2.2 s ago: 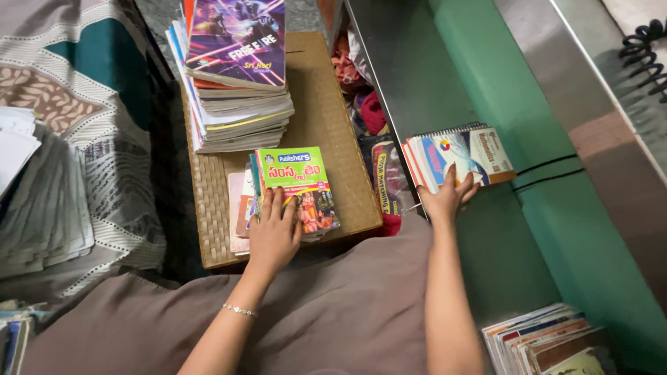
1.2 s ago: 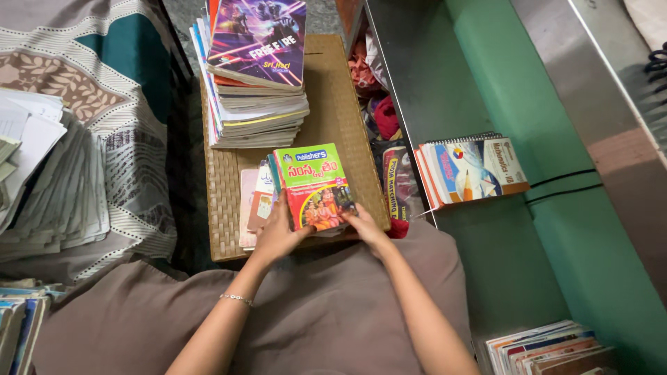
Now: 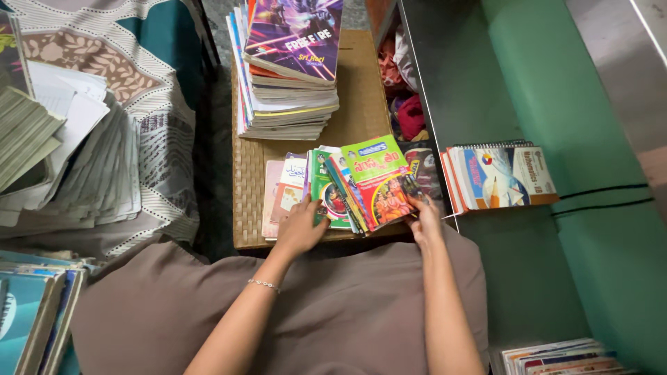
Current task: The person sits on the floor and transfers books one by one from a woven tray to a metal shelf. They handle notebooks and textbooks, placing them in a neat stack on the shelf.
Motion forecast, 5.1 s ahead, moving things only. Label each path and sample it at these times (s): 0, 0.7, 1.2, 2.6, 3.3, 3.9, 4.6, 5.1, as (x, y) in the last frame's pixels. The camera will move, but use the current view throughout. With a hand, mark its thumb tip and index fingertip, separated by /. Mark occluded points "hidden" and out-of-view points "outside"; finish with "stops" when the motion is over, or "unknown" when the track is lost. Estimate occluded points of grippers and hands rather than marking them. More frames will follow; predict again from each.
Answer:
lime green and red Sanskrit textbook: (381, 180) (380, 186) (380, 186) (377, 187) (380, 185) (390, 176) (402, 161) (402, 161)
purple booklet with mosque cover: hidden hidden (295, 198) (297, 195) (291, 174) (358, 182) (392, 188) (501, 170)
white and brown Arabic booklet: (291, 187) (291, 187) (286, 181) (287, 183) (306, 175) (326, 166) (347, 175) (359, 177)
pink floral booklet: (273, 198) (273, 198) (273, 198) (278, 183) (270, 151) (308, 169) (319, 175) (315, 174)
left hand: (326, 220)/(315, 198) (308, 204)/(308, 205) (300, 202)/(292, 198) (296, 206)/(276, 192) (275, 179)/(254, 149) (322, 200)/(304, 177) (330, 203)/(314, 178) (326, 203)/(309, 179)
right hand: (410, 199)/(412, 191) (403, 205)/(404, 200) (407, 204)/(408, 198) (404, 204)/(406, 199) (401, 203)/(404, 201) (391, 196)/(394, 196) (395, 208)/(393, 204) (489, 196)/(506, 193)

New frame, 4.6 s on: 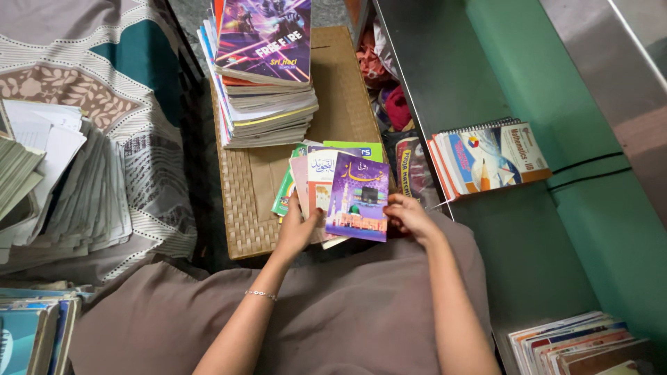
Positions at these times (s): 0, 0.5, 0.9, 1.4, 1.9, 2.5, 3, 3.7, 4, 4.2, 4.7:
purple booklet with mosque cover: (359, 197) (477, 161) (483, 157) (490, 158) (487, 157) (485, 141) stops
white and brown Arabic booklet: (322, 184) (335, 186) (335, 187) (334, 186) (334, 189) (341, 189) (358, 177) (496, 160) (492, 155) (488, 157) (486, 158)
pink floral booklet: (302, 185) (299, 184) (298, 184) (298, 185) (298, 187) (303, 182) (318, 192) (329, 196) stops
cream and blue booklet: (333, 243) (339, 238) (339, 239) (334, 240) (330, 244) (287, 187) (295, 182) stops
left hand: (319, 210)/(300, 187) (315, 211)/(296, 189) (315, 211)/(296, 189) (317, 212)/(298, 190) (322, 215)/(287, 181) (324, 218)/(308, 185) stops
right hand: (386, 207)/(384, 203) (479, 183)/(495, 178) (450, 185)/(472, 179) (455, 178)/(480, 176) (454, 174)/(483, 171) (366, 205)/(370, 200) (390, 204)/(387, 187) (479, 182)/(505, 177) (467, 183)/(503, 176) (463, 184)/(486, 180) (458, 186)/(473, 180)

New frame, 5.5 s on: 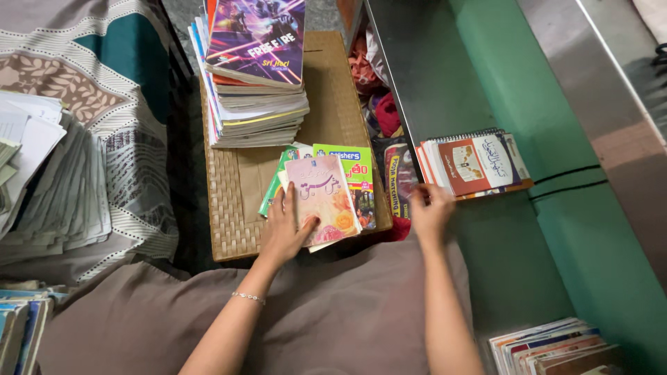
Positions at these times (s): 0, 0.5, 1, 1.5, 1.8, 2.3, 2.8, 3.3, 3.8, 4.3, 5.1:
pink floral booklet: (322, 199) (331, 199) (347, 199) (462, 147) (493, 162) (485, 161) stops
left hand: (316, 219)/(290, 184) (313, 216)/(295, 187) (309, 215)/(295, 187) (316, 227)/(312, 196) stops
right hand: (415, 190)/(419, 186) (354, 218)/(360, 210) (374, 219)/(373, 203) (456, 186)/(469, 174) (480, 185)/(496, 183) (468, 186)/(498, 183) (456, 189)/(474, 182) (454, 190)/(471, 181) (455, 189)/(470, 182) (452, 188)/(466, 185) (424, 191)/(429, 186)

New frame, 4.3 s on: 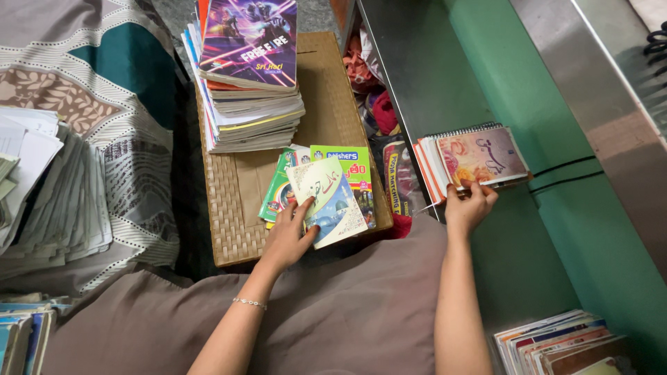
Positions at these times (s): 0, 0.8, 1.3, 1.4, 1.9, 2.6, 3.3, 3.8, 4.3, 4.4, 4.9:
lime green and red Sanskrit textbook: (352, 175) (352, 175) (352, 175) (352, 175) (352, 175) (342, 176) (337, 190) stops
cream and blue booklet: (327, 202) (327, 202) (322, 201) (323, 201) (325, 196) (344, 203) (427, 144) (481, 163) (479, 159) stops
left hand: (316, 228)/(310, 198) (318, 227)/(310, 198) (315, 228)/(307, 198) (315, 226)/(307, 198) (318, 227)/(308, 200) (320, 234)/(313, 205) (312, 239)/(313, 206) stops
right hand: (451, 186)/(464, 182) (422, 190)/(427, 185) (340, 244)/(338, 206) (341, 241)/(339, 206) (344, 233)/(345, 206) (375, 216)/(368, 206) (433, 188)/(437, 174) (467, 187)/(480, 184) (455, 186)/(472, 182) (456, 186)/(473, 181) (444, 188)/(462, 183)

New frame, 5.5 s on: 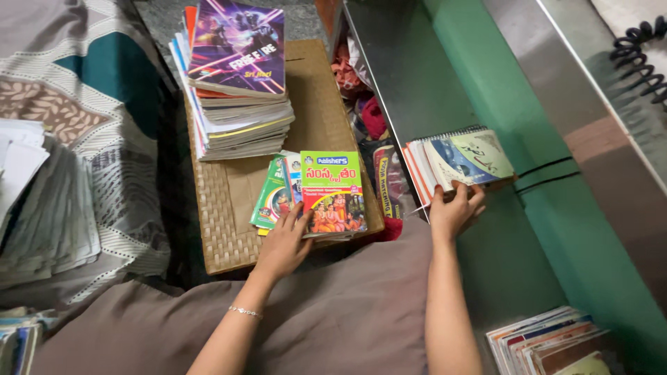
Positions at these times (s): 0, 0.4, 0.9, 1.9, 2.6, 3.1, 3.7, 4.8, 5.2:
lime green and red Sanskrit textbook: (333, 193) (337, 194) (341, 194) (339, 194) (338, 194) (342, 190) (334, 198) (349, 205) (352, 206)
dark green Sanskrit textbook: (272, 196) (272, 196) (272, 196) (272, 196) (272, 196) (272, 196) (272, 196) (272, 196) (285, 205)
white and yellow Survey and Reporting textbook: hidden hidden hidden hidden hidden hidden (269, 239) (269, 239) (289, 241)
left hand: (310, 241)/(310, 211) (313, 238)/(313, 213) (315, 239)/(311, 210) (313, 239)/(307, 212) (312, 240)/(311, 214) (313, 238)/(306, 207) (326, 237)/(304, 206) (325, 242)/(319, 216) (283, 222)/(261, 215)
right hand: (439, 188)/(451, 184) (359, 212)/(371, 203) (359, 221)/(372, 206) (369, 217)/(366, 209) (366, 219)/(370, 201) (372, 217)/(372, 200) (356, 217)/(356, 210) (366, 224)/(365, 216) (367, 226)/(367, 218)

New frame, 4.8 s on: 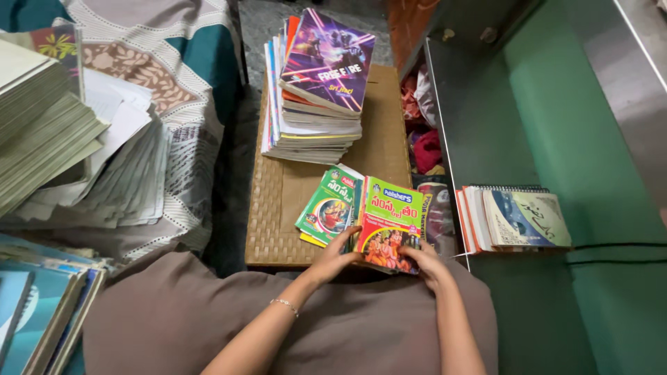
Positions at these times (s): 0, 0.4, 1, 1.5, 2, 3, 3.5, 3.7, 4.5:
lime green and red Sanskrit textbook: (391, 226) (391, 227) (391, 224) (391, 226) (384, 221) (396, 197) stops
dark green Sanskrit textbook: (330, 206) (335, 209) (342, 209) (341, 209) (341, 194) (380, 206) (389, 215) (388, 216) (558, 223)
white and yellow Survey and Reporting textbook: (311, 239) (327, 245) (321, 202) (324, 211) (334, 177) (341, 189) (344, 204) (343, 202) (366, 206)
left hand: (359, 256)/(358, 229) (323, 225)/(303, 212) (328, 222)/(318, 208) (321, 217)/(319, 209) (323, 211)/(318, 193) (351, 239)/(338, 206) (338, 230)/(328, 200) stops
right hand: (400, 249)/(399, 241) (401, 251)/(402, 243) (402, 247)/(401, 240) (402, 248)/(402, 240) (397, 249)/(403, 233) (389, 235)/(390, 229) (405, 243)/(404, 236) (406, 244)/(403, 239) (525, 247)/(530, 246)

